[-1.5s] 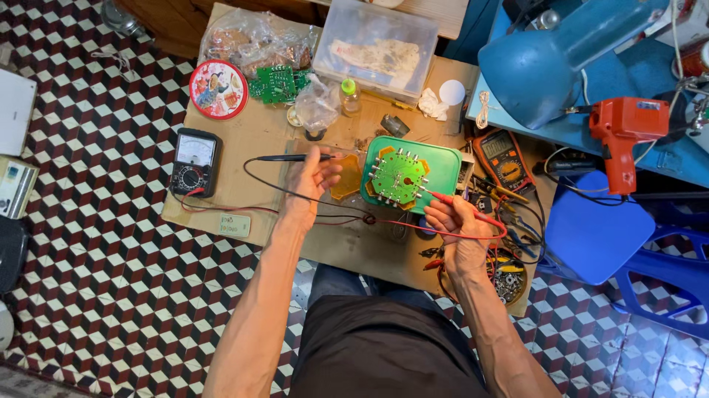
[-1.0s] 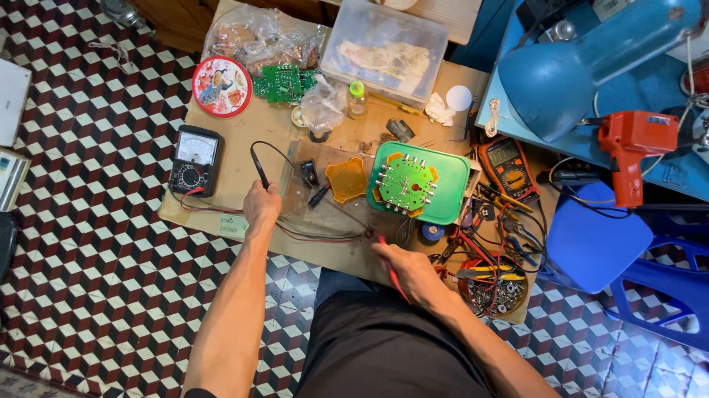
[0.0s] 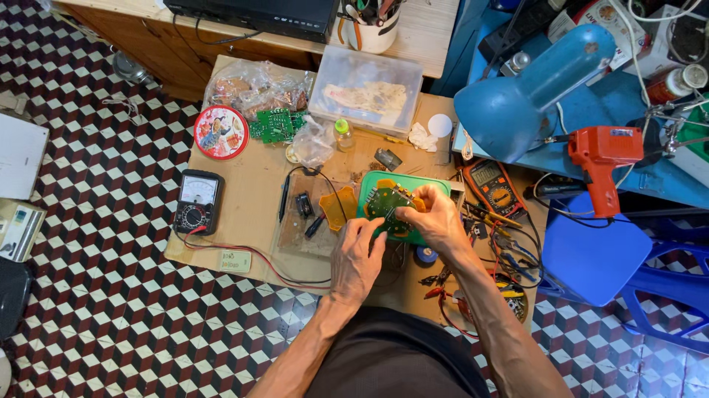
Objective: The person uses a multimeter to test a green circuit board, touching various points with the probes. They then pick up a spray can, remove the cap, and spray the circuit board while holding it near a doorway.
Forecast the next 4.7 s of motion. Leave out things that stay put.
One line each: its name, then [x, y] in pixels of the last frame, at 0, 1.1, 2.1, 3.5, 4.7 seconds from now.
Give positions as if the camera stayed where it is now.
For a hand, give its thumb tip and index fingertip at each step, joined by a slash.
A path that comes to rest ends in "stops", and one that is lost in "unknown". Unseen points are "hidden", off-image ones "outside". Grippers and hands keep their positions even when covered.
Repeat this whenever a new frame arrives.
red multimeter probe: hidden hidden hidden [359, 253] [356, 276]
green circuit board with orange casing: [393, 208] [419, 223] [395, 205] [401, 206] [405, 209]
left hand: [386, 236]/[381, 222] [398, 225]/[405, 218] [391, 218]/[383, 202] [326, 262]/[320, 253] [289, 207]/[282, 209]
right hand: [399, 211]/[412, 200] [425, 222]/[414, 207] [429, 217]/[431, 203] [416, 200]/[424, 190] [352, 278]/[358, 266]

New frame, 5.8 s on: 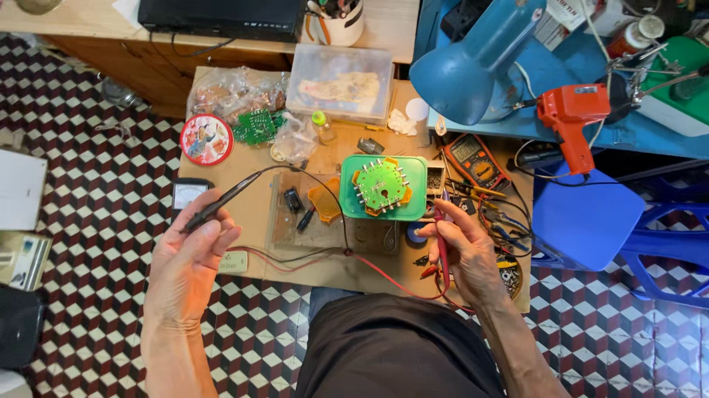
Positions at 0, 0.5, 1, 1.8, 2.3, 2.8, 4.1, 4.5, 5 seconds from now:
black multimeter probe: [219, 203] [336, 219] [354, 207] [365, 202] stops
red multimeter probe: [442, 245] [446, 251] [406, 264] [439, 219] [434, 210] [433, 211] [432, 198] stops
left hand: [211, 224]/[214, 198] [334, 198]/[327, 157] [357, 204]/[359, 186] [386, 208]/[383, 193] [382, 203]/[382, 195] [385, 204]/[385, 194] [383, 212]/[385, 202] [381, 209]/[377, 196] [382, 207]/[381, 197]
right hand: [446, 226]/[435, 206] [450, 228]/[436, 215] [415, 253]/[426, 242] [429, 205]/[428, 194] [423, 197]/[421, 191] [422, 199]/[419, 193] [418, 186]/[419, 179] stops

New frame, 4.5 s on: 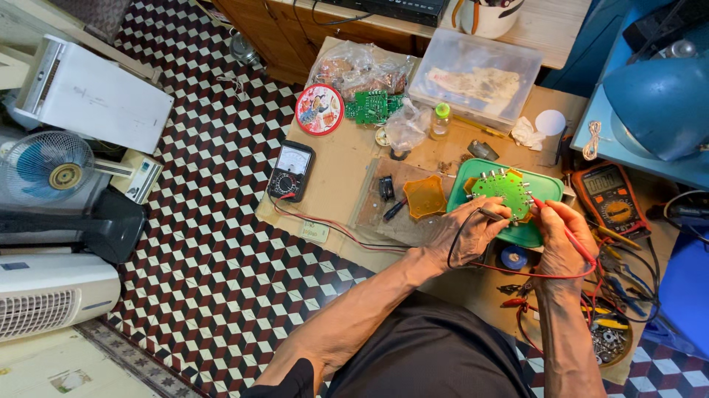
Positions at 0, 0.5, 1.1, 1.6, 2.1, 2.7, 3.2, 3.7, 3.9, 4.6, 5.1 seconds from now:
black multimeter probe: [494, 216] [494, 216] [489, 211] [489, 210] [488, 209] [499, 212] [539, 133] [576, 153] [577, 151] [581, 160] [586, 161]
red multimeter probe: [561, 228] [564, 230] [542, 271] [538, 266] [534, 265] [529, 261] [528, 259] [533, 260] [534, 259] [535, 259] [538, 264]
left hand: [504, 225]/[505, 211] [508, 224]/[511, 213] [510, 221]/[513, 212] [509, 218]/[513, 211] [510, 218]/[514, 209] [516, 222]/[517, 211] [547, 155]/[545, 149] [566, 170]/[548, 172] [568, 170]/[549, 172] [567, 179]/[549, 173] [566, 181]/[557, 169]
right hand: [548, 211]/[550, 203] [555, 215]/[553, 206] [539, 255]/[534, 245] [535, 252]/[528, 243] [536, 253]/[526, 243] [526, 247]/[519, 238] [528, 246]/[519, 237] [530, 246]/[521, 238] stops

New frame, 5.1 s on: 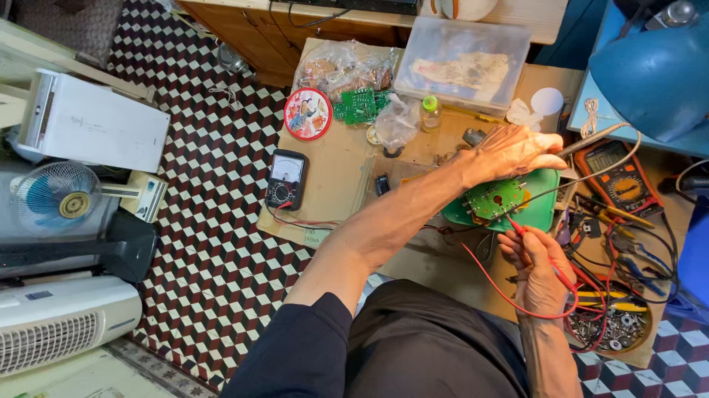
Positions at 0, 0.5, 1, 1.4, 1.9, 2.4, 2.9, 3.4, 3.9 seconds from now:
black multimeter probe: [583, 144] [584, 146] [573, 123] [402, 185] [417, 217] [418, 224] [422, 225] [422, 224] [427, 218]
left hand: [563, 166]/[553, 154] [566, 167]/[554, 157] [572, 137]/[560, 130] [423, 186]/[424, 180] [436, 212]/[436, 209] [441, 213]/[440, 211] [441, 212]/[441, 212] [443, 209]/[444, 215] [450, 207]/[448, 207]

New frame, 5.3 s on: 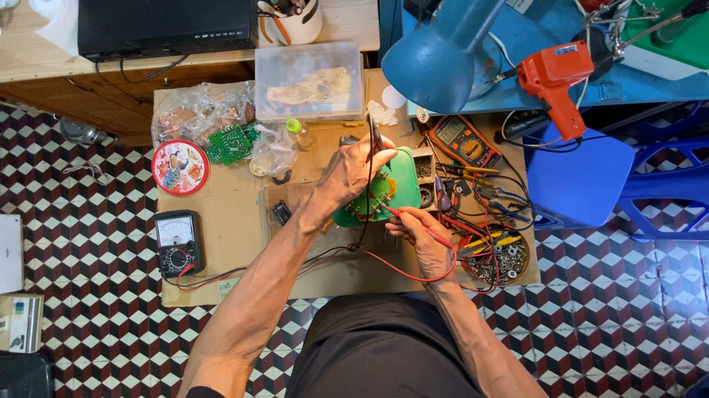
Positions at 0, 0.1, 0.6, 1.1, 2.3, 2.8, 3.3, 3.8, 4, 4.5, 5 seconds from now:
black multimeter probe: [373, 138] [364, 138] [351, 154] [355, 153] [355, 154] [358, 149] [394, 124] [400, 121] [401, 122] [408, 128] [406, 127]
red multimeter probe: [419, 226] [420, 225] [421, 221] [434, 223] [426, 218] stops
left hand: [390, 150]/[387, 148] [386, 152]/[385, 151] [369, 158]/[370, 156] [373, 156]/[374, 157] [373, 156]/[374, 156] [376, 153]/[377, 154] [399, 147]/[385, 149] [401, 138]/[394, 141] [403, 140]/[393, 143] [405, 150]/[392, 146] [405, 147]/[397, 133]
right hand: [408, 216]/[399, 210] [409, 214]/[400, 209] [410, 212]/[402, 207] [427, 212]/[418, 208] [420, 207]/[408, 205] [415, 207]/[404, 204] stops

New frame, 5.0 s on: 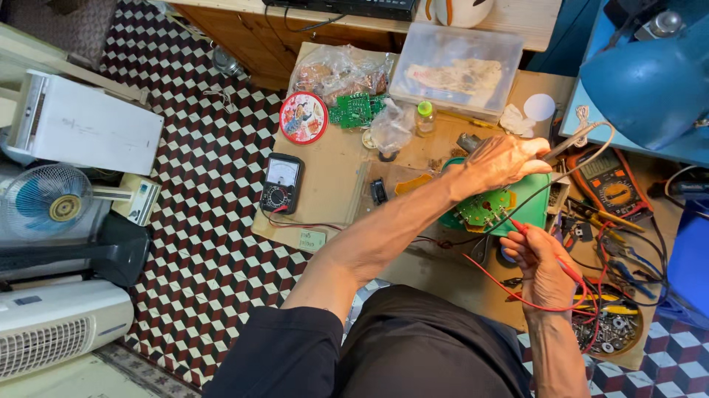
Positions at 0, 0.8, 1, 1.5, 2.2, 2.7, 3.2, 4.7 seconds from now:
black multimeter probe: [562, 147] [566, 149] [562, 147] [559, 142] [558, 144] [560, 143] [543, 128] [451, 202]
left hand: [550, 169]/[546, 151] [553, 170]/[544, 157] [550, 171]/[540, 158] [549, 169]/[533, 158] [547, 168]/[533, 155] [547, 168]/[533, 153] [539, 145]/[529, 137] [461, 220]/[467, 207]

